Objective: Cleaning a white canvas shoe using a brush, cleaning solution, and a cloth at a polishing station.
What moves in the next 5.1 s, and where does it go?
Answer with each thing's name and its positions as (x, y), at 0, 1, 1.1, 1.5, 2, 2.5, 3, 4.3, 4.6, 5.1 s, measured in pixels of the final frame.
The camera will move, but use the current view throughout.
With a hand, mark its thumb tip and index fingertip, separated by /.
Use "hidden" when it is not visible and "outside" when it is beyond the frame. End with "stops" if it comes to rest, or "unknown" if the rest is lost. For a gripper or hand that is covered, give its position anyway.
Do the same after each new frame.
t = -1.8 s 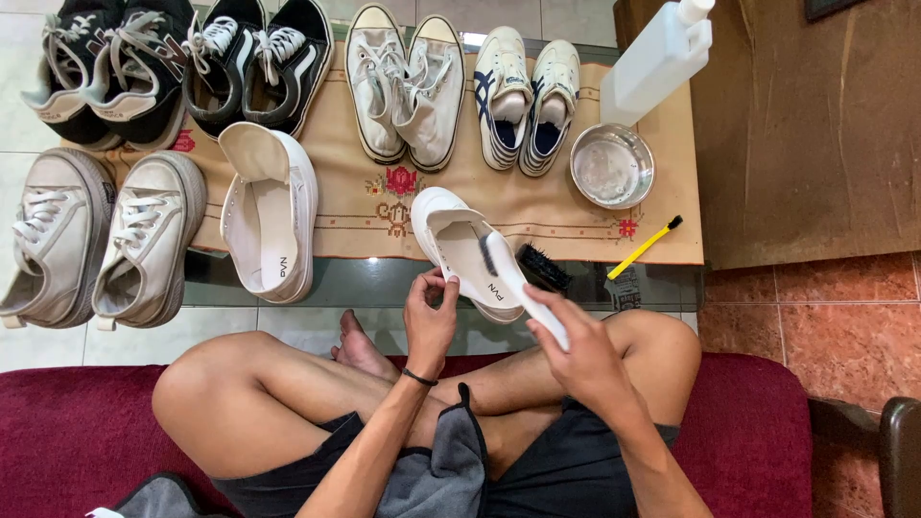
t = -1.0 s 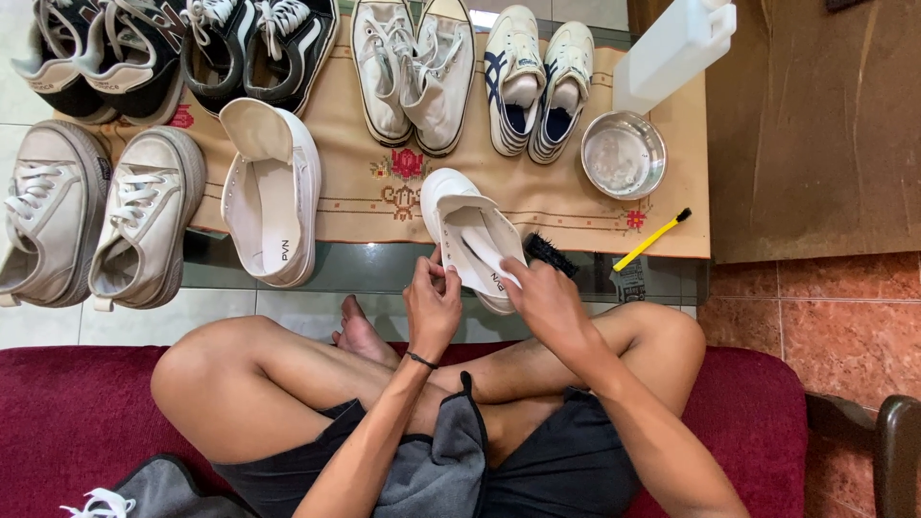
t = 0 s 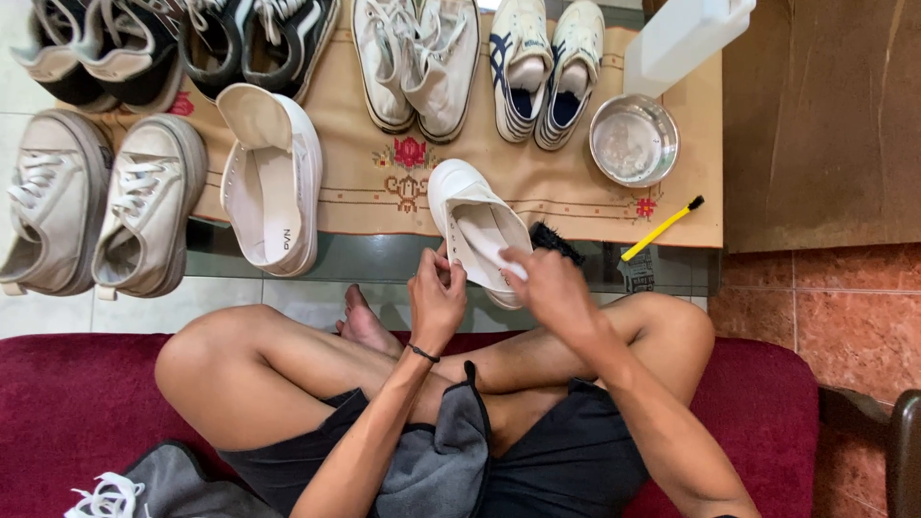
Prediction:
white long-handled brush: (492, 249) (499, 227) (490, 235) (481, 247) (482, 243) (487, 236) (483, 244) (507, 258) (514, 262) (516, 256)
left hand: (452, 262)/(447, 273) (460, 246)/(452, 192) (459, 246)/(452, 193) (462, 248)/(448, 195) (465, 249)/(447, 197) stops
right hand: (507, 273)/(505, 263) (508, 246)/(506, 239) (495, 256)/(493, 244) (488, 271)/(487, 263) (490, 265)/(486, 253) (490, 261)/(487, 250) (488, 261)/(486, 249) (518, 289)/(514, 278) (532, 287)/(530, 273) (537, 289)/(537, 278)

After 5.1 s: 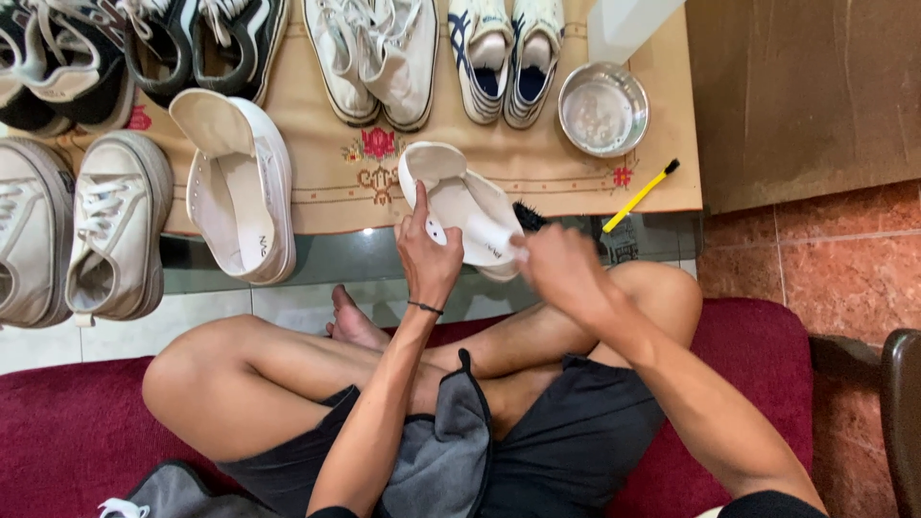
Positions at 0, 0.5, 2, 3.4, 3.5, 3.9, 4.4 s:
white laceless canvas shoe: (458, 210) (461, 214) (460, 213) (422, 247) (408, 247) (358, 249) (387, 258)
white long-handled brush: (494, 236) (508, 243) (596, 212) (578, 212) stops
grey and yellow cloth: (440, 442) (440, 442) (440, 442) (440, 442) (440, 442) (494, 416) (548, 403)
left hand: (449, 234)/(419, 183) (448, 233)/(421, 183) (448, 224)/(416, 201) (329, 224)/(399, 189) (313, 227)/(389, 188) (262, 238)/(364, 186) (294, 239)/(390, 193)
right hand: (519, 266)/(519, 256) (531, 258)/(523, 248) (616, 239)/(604, 226) (513, 313)/(500, 317) (485, 382)/(484, 389) (555, 368)/(553, 361) (586, 451)/(575, 417)

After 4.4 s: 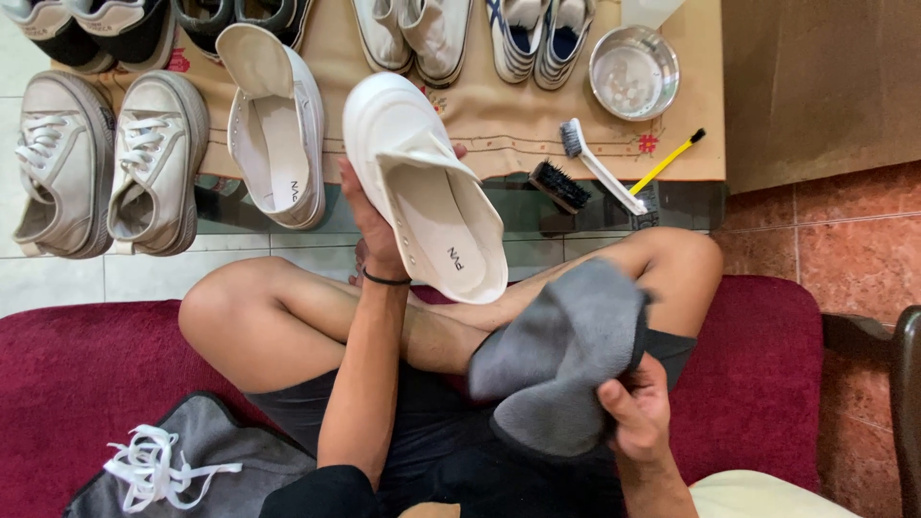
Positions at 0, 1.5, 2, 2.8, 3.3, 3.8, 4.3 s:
white laceless canvas shoe: (424, 190) (448, 192) (434, 184) (446, 187) (450, 192) (445, 194) (454, 199)
grey and yellow cloth: (564, 357) (506, 249) (499, 239) (511, 240) (520, 236) stops
left hand: (339, 162)/(430, 127) (379, 168)/(449, 154) (375, 169)/(415, 143) (382, 168)/(442, 149) (393, 162)/(448, 152) (388, 175)/(437, 146) (397, 180)/(439, 152)
right hand: (608, 386)/(596, 359) (465, 250)/(422, 203) (452, 236)/(410, 188) (460, 223)/(447, 205) (465, 224)/(447, 212) (449, 254)/(443, 214) (460, 279)/(467, 260)

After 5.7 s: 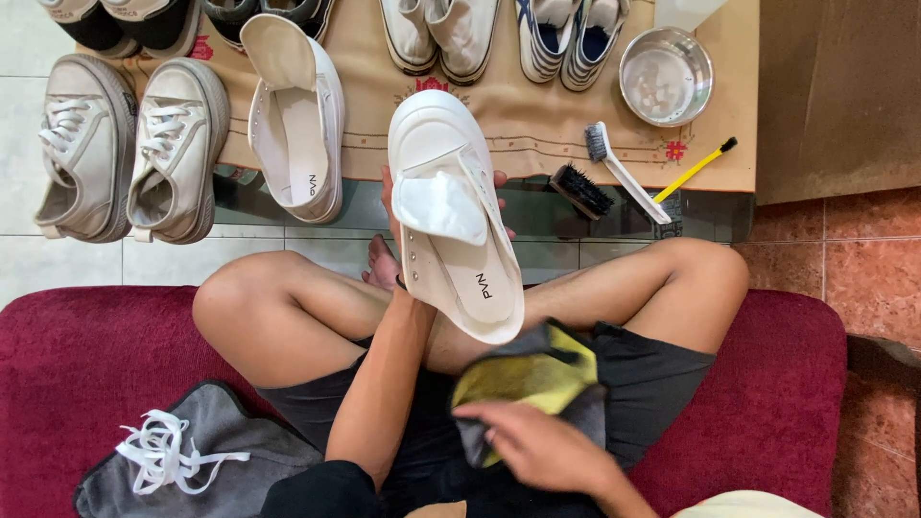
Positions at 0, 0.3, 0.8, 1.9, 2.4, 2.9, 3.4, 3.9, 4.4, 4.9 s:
white laceless canvas shoe: (453, 216) (445, 233) (475, 237) (537, 250) (569, 250) (538, 250) (492, 212) (483, 219) (489, 233) (479, 221)
grey and yellow cloth: (530, 386) (503, 384) (519, 372) stops
left hand: (388, 175)/(470, 151) (389, 196)/(456, 166) (396, 195)/(455, 169) (559, 312)/(543, 170) (373, 181)/(383, 114) (541, 232)/(531, 182) (459, 176)/(463, 170) (428, 175)/(465, 196) (431, 178)/(482, 186) (428, 176)/(488, 172)
right hand: (494, 437)/(455, 414) (503, 388)/(492, 379) (518, 362)/(520, 366) (568, 298)/(604, 201) (683, 260)/(669, 210) (590, 199)/(581, 180) (525, 285)/(529, 277) (555, 267)/(535, 260) (529, 282)/(522, 261) (650, 199)/(643, 188)

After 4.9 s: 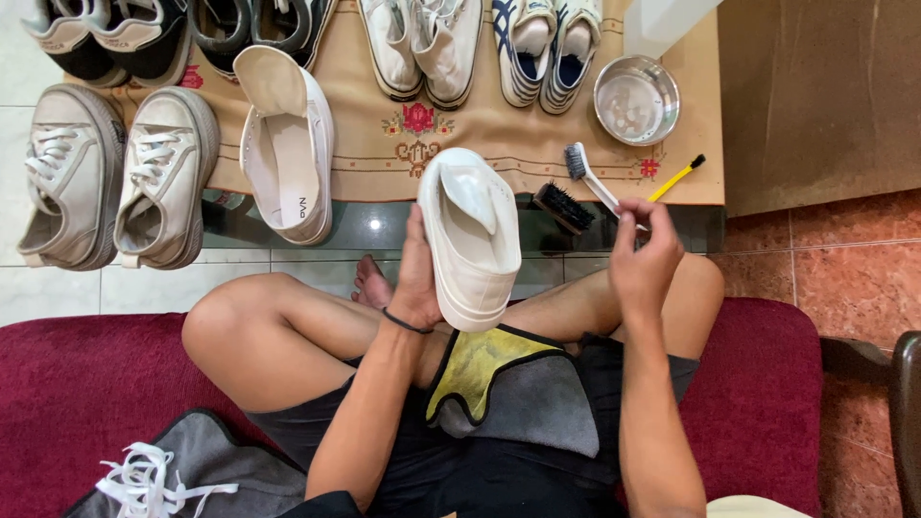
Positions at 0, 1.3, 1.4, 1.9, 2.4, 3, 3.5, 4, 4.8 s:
white laceless canvas shoe: (469, 239) (438, 202) (440, 202) (444, 204) stops
white long-handled brush: (602, 189) (637, 119) (638, 117) (643, 116) (699, 79) (688, 87) (670, 101) (741, 85) (669, 108)
left hand: (419, 197)/(476, 192) (402, 190)/(450, 185) (404, 191)/(451, 186) (409, 191)/(454, 188) (405, 190)/(458, 187) stops
right hand: (630, 214)/(623, 204) (657, 145)/(646, 124) (659, 144)/(649, 121) (659, 145)/(650, 123) (692, 112)/(717, 73) (681, 129)/(700, 86) (666, 143)/(678, 105) (713, 125)/(753, 86) (662, 148)/(675, 111)

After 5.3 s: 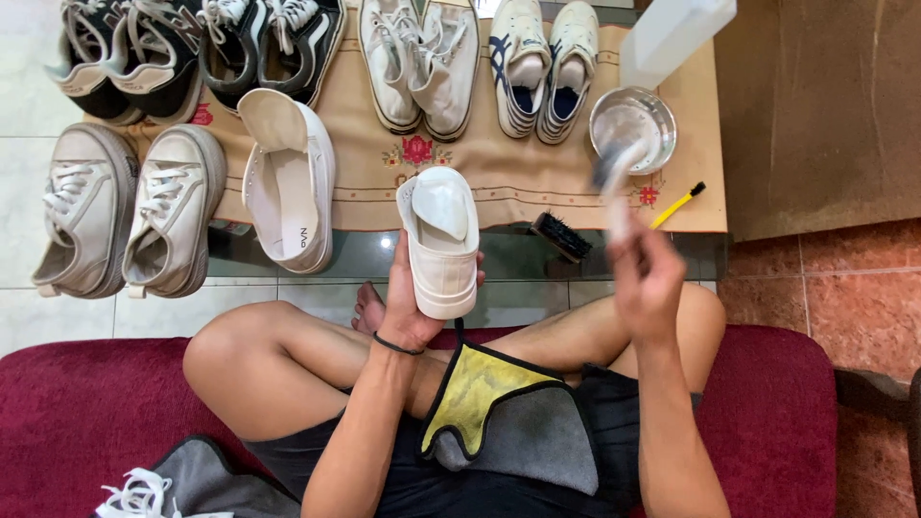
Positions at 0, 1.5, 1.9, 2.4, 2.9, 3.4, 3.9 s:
white laceless canvas shoe: (439, 242) (433, 239) (426, 235) (427, 238) (414, 233) (413, 236) (405, 234)
white long-handled brush: (619, 201) (534, 289) (532, 287) (519, 296) (503, 303) (525, 286) (494, 301)
left hand: (406, 228)/(455, 226) (389, 232)/(430, 209) (380, 235)/(420, 208) (383, 238)/(429, 211) (377, 236)/(410, 209) (370, 242)/(401, 216) (365, 239)/(397, 219)
right hand: (617, 237)/(621, 211) (561, 297)/(541, 277) (556, 291)/(540, 275) (554, 303)/(525, 294) (528, 311)/(509, 296) (545, 292)/(532, 274) (518, 308)/(502, 292)

